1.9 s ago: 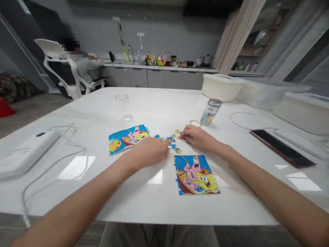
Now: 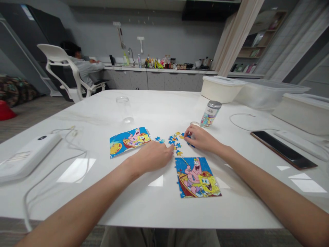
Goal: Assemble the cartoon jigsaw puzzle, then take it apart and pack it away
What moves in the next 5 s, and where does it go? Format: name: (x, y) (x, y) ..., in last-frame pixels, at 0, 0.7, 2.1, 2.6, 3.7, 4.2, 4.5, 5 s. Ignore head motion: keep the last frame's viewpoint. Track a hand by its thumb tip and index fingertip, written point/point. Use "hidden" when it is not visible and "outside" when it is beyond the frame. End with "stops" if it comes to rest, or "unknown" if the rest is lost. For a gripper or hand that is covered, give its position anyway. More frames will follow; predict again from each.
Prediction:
left hand: (170, 153)/(168, 152) (164, 152)/(175, 146) (156, 144)/(155, 145) (158, 145)/(155, 147) (171, 145)/(170, 143) (172, 146)/(171, 142) stops
right hand: (185, 138)/(185, 139) (184, 139)/(179, 141) (197, 130)/(189, 128) (190, 132)/(185, 132) (183, 139)/(176, 138) (185, 137)/(179, 135) (185, 137)/(180, 136) (190, 131)/(185, 131)

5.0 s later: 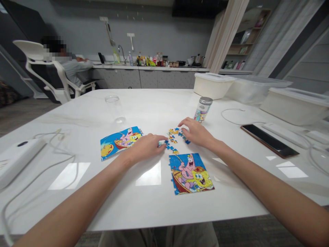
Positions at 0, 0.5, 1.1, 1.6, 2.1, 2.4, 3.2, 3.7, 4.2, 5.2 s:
blue jigsaw piece: (168, 146) (167, 149) (165, 150) (165, 150) (167, 153) (167, 151) (168, 157) stops
left hand: (165, 145)/(167, 140) (167, 149)/(159, 150) (153, 146)/(150, 148) (154, 146)/(151, 147) (154, 146)/(153, 146) (166, 155)/(162, 157) (164, 158)/(161, 161) (166, 158)/(161, 159) (166, 161)/(163, 157) (163, 151)/(158, 151)
right hand: (183, 129)/(179, 128) (187, 130)/(183, 131) (186, 135)/(183, 134) (185, 138)/(182, 136) (169, 152)/(164, 154) (170, 153)/(165, 149) (173, 157)/(171, 156) (174, 160)/(171, 157) (174, 161)/(170, 156) (173, 159)/(170, 154)

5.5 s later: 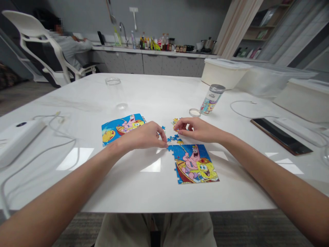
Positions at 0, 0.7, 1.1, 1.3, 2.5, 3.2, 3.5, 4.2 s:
blue jigsaw piece: (170, 139) (172, 138) (170, 140) (168, 140) (167, 140) (168, 141) (167, 144) (166, 149)
left hand: (167, 146)/(164, 146) (167, 142)/(162, 142) (166, 147)/(164, 143) (166, 151)/(164, 145) (165, 143)/(164, 137) (163, 142)/(161, 143) (165, 143)/(167, 145) (163, 147)/(165, 148)
right hand: (178, 132)/(175, 132) (180, 133)/(176, 137) (180, 132)/(177, 135) (184, 125)/(180, 128) (192, 119)/(189, 120) (192, 120)/(189, 122) (192, 120)/(188, 122) (176, 151)/(175, 149)

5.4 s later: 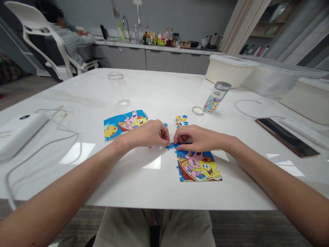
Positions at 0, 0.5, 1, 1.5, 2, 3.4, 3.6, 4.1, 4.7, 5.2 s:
blue jigsaw piece: (195, 134) (195, 134) (195, 134) (195, 134) (191, 131) (165, 144) stops
left hand: (169, 146)/(166, 146) (159, 133)/(154, 135) (156, 136)/(149, 144) (156, 137)/(149, 144) (157, 136)/(149, 143) (162, 145)/(161, 144) (163, 145)/(161, 144) (164, 145)/(160, 147) (166, 145)/(161, 146) (167, 148)/(166, 147)
right hand: (178, 149)/(178, 147) (187, 115)/(182, 115) (200, 117)/(194, 119) (196, 136)/(194, 134) (196, 134)/(189, 134) (177, 148)/(174, 148) (177, 149)/(175, 148) (177, 149)/(175, 148) (178, 149)/(175, 147) (185, 125)/(183, 126)

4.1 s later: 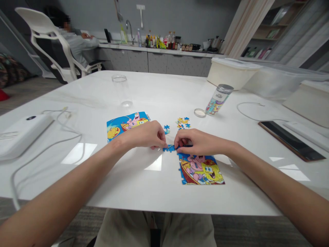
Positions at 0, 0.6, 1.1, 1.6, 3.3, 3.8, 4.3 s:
yellow and blue jigsaw piece: hidden hidden hidden hidden (187, 126) (187, 127) (198, 131)
left hand: (166, 147)/(162, 148) (168, 147)/(163, 147) (169, 150)/(168, 149) (147, 132)/(143, 139) unknown
right hand: (179, 151)/(176, 150) (179, 151)/(177, 149) (187, 127)/(184, 128) (189, 128)/(184, 130) (191, 131)/(189, 134) (193, 129)/(190, 132) (195, 120)/(192, 122)

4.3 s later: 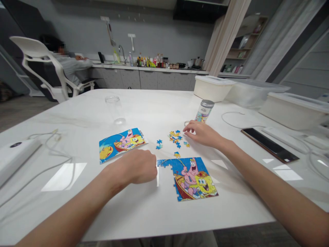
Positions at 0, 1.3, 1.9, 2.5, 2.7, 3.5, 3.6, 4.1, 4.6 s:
left hand: (147, 167)/(145, 175) (146, 167)/(144, 173) (146, 167)/(144, 172) (146, 167)/(143, 175) (146, 167)/(143, 175) (146, 166)/(143, 174) (146, 167)/(143, 175) (145, 160)/(141, 169) (155, 123)/(150, 129)
right hand: (186, 133)/(184, 134) (184, 141)/(184, 139) (182, 144)/(183, 143) (188, 144)/(194, 138) (191, 142)/(192, 138) (180, 141)/(180, 140) (178, 140)/(179, 141) (182, 130)/(183, 133) (189, 129)/(187, 130)

